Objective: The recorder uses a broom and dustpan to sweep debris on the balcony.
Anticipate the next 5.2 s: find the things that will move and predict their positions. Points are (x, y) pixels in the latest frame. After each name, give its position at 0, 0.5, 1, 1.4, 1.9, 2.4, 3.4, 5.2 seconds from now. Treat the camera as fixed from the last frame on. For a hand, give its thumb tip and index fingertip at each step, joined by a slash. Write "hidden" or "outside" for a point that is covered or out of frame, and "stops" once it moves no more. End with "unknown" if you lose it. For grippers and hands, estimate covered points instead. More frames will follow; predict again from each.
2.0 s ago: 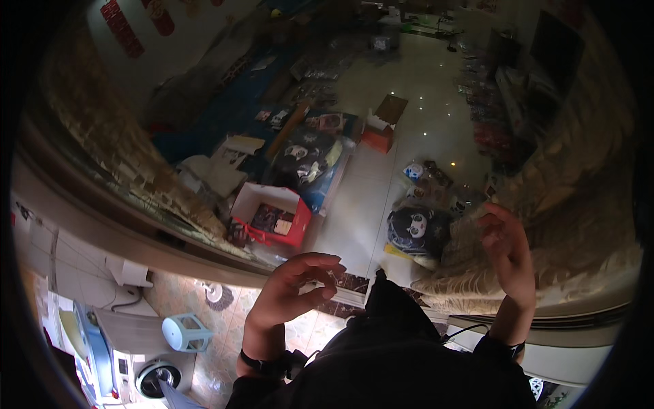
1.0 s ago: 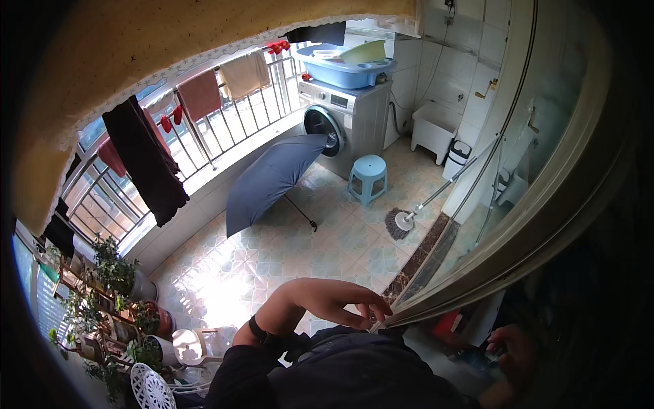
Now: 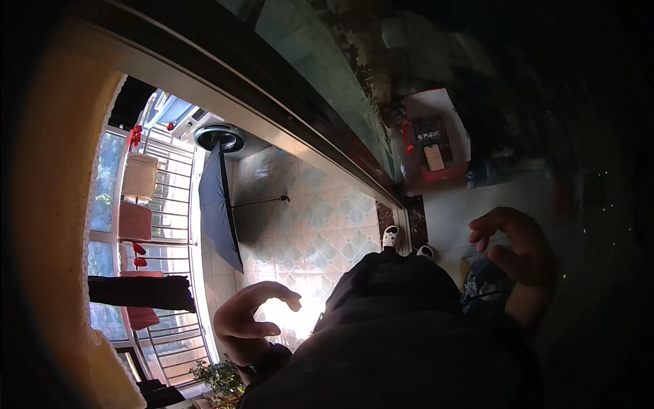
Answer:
left hand: (283, 330)/(295, 295) (303, 324)/(302, 314) (308, 284)/(302, 272) (359, 263)/(359, 240) (484, 129)/(496, 123) (589, 107)/(596, 114) unknown
right hand: (491, 253)/(479, 226) (518, 235)/(507, 218) (484, 207)/(476, 190) (547, 222)/(542, 209) (575, 282)/(575, 275) (485, 361)/(485, 359) (588, 343)/(586, 345) unknown

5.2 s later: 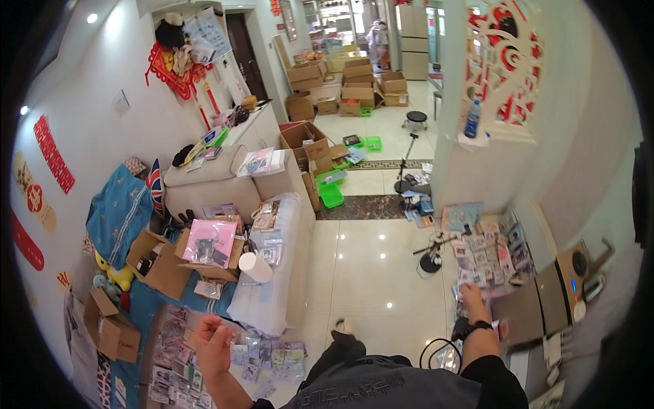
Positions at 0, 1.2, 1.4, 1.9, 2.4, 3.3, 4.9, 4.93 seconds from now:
left hand: (222, 322)/(217, 313) (305, 90)/(306, 92) (313, 77)/(314, 78) (351, 62)/(352, 63) (356, 57)/(357, 58) (385, 46)/(385, 46) (421, 43)/(422, 43) (422, 43)/(422, 43)
right hand: (464, 299)/(465, 298) (407, 124)/(408, 127) (417, 124)/(419, 127) (430, 154)/(434, 158) (424, 90)/(425, 92) (438, 88)/(439, 89) (455, 66)/(456, 67) (456, 67)/(457, 69)

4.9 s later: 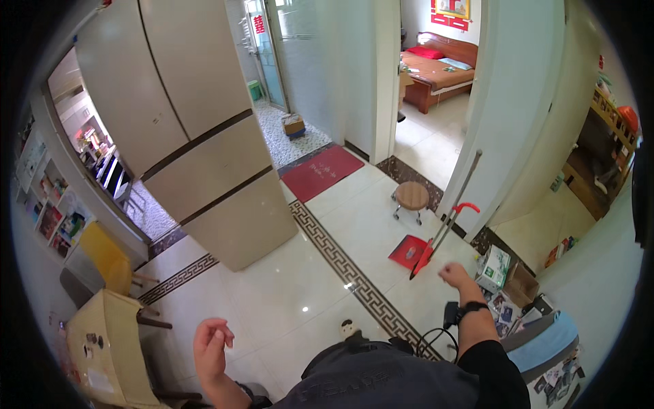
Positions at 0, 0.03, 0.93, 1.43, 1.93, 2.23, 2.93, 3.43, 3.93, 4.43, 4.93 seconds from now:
red broom with long metal handle: (446, 220) (446, 220) (446, 220) (427, 276) (327, 337) (286, 372) outside hidden hidden hidden hidden
red long-handled dustpan: (411, 252) (411, 252) (411, 252) (424, 275) (365, 359) (318, 386) outside outside hidden hidden hidden
left hand: (223, 329)/(224, 321) (225, 313)/(226, 305) (352, 130)/(355, 131) (416, 122)/(419, 125) (460, 183)/(463, 190) (458, 267)/(458, 277) unknown
right hand: (441, 273)/(445, 276) (445, 275)/(449, 279) (464, 217)/(469, 212) (416, 263)/(415, 277) (320, 321)/(307, 321) (273, 356)/(261, 353) outside unknown

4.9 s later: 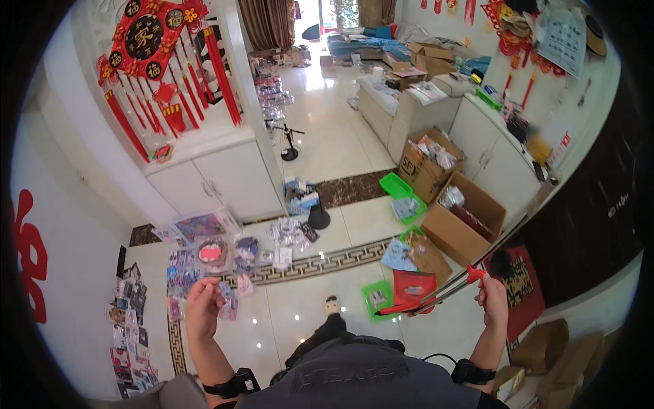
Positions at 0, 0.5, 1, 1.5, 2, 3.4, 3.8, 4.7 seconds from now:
red broom with long metal handle: (468, 274) (395, 126) (331, 77) (316, 58) (294, 45) (284, 31) (289, 27) (300, 18)
red long-handled dustpan: (414, 290) (371, 152) (349, 94) (327, 67) (319, 49) (297, 33) (299, 29) (311, 20)
left hand: (207, 284)/(213, 280) (355, 127)/(364, 141) (344, 83)/(349, 87) (318, 66)/(319, 66) (300, 49)/(300, 49) (286, 33)/(287, 32) (289, 28)/(291, 28) (302, 19)/(303, 19)
right hand: (484, 271)/(479, 284) (411, 123)/(405, 129) (351, 80)/(353, 89) (393, 119)/(394, 121) (360, 84)/(361, 88) (334, 39)/(335, 41) (345, 57)/(347, 58) (332, 14)/(332, 15)

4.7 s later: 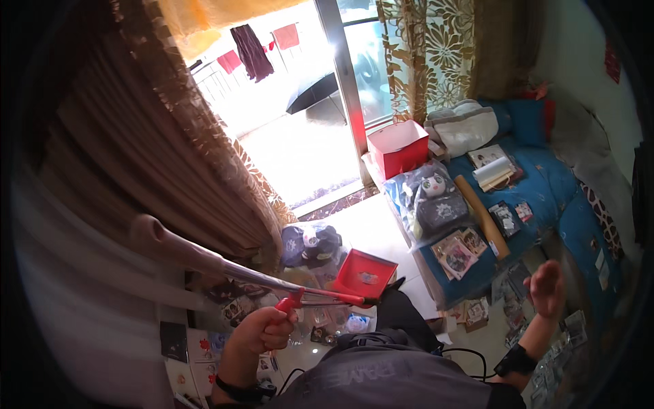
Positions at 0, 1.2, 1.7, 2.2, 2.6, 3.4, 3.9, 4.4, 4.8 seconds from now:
red broom with long metal handle: (261, 279) (279, 91) (259, 86) (261, 85) (281, 112) (245, 120) (235, 128) (245, 117) (246, 110)
red long-handled dustpan: (365, 276) (292, 113) (270, 102) (244, 123) (238, 141) (239, 156) (238, 154) stops
small cream plastic stool: hidden (234, 170) (234, 170) (234, 170) (234, 170) (234, 170) (235, 166) (245, 147) (247, 143)
left hand: (283, 313)/(292, 320) (288, 117)/(287, 119) (271, 103)/(271, 104) (241, 132)/(244, 132) (239, 147)/(243, 148) (243, 159)/(241, 161) (242, 156)/(242, 159) (242, 153)/(241, 154) (240, 149)/(241, 150)
right hand: (557, 270)/(542, 252) (270, 70)/(265, 70) (245, 70)/(248, 73) (266, 63)/(268, 67) (288, 108)/(288, 110) (257, 99)/(258, 104) (244, 119)/(244, 120) (251, 114)/(251, 113) (254, 101)/(254, 101)

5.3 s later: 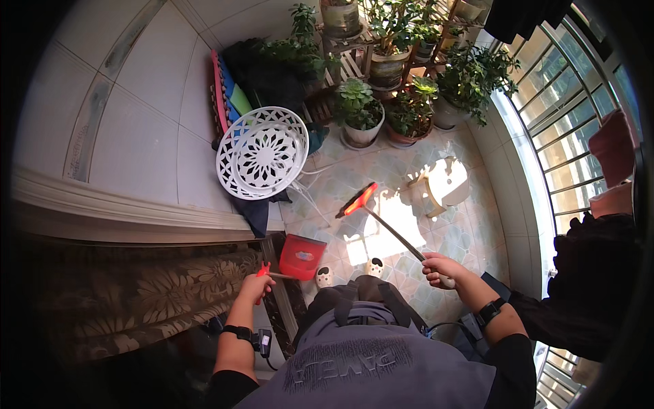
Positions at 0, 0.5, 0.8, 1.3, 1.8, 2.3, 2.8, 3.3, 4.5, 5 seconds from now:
red broom with long metal handle: (394, 233) (379, 222) (407, 244) (338, 295) (309, 253) (367, 287) (353, 261) (405, 250) (428, 189) (420, 216)
red long-handled dustpan: (301, 257) (298, 257) (288, 265) (270, 302) (265, 319) (259, 320) (267, 312) (282, 297) (303, 286) (303, 289)
left hand: (270, 280)/(270, 284) (275, 278)/(279, 287) (268, 285)/(271, 292) (246, 339)/(260, 343) (260, 358)/(272, 364) (250, 354)/(261, 360) (257, 351)/(269, 357) (264, 333)/(276, 343) (275, 322)/(288, 331) (281, 323)/(294, 332)
right hand: (432, 262)/(429, 256) (404, 255)/(406, 260) (437, 277)/(442, 280) (396, 321)/(403, 318) (342, 270)/(339, 266) (408, 300)/(412, 293) (397, 279)/(403, 274) (445, 274)/(447, 271) (465, 219)/(465, 214) (445, 248)/(447, 244)

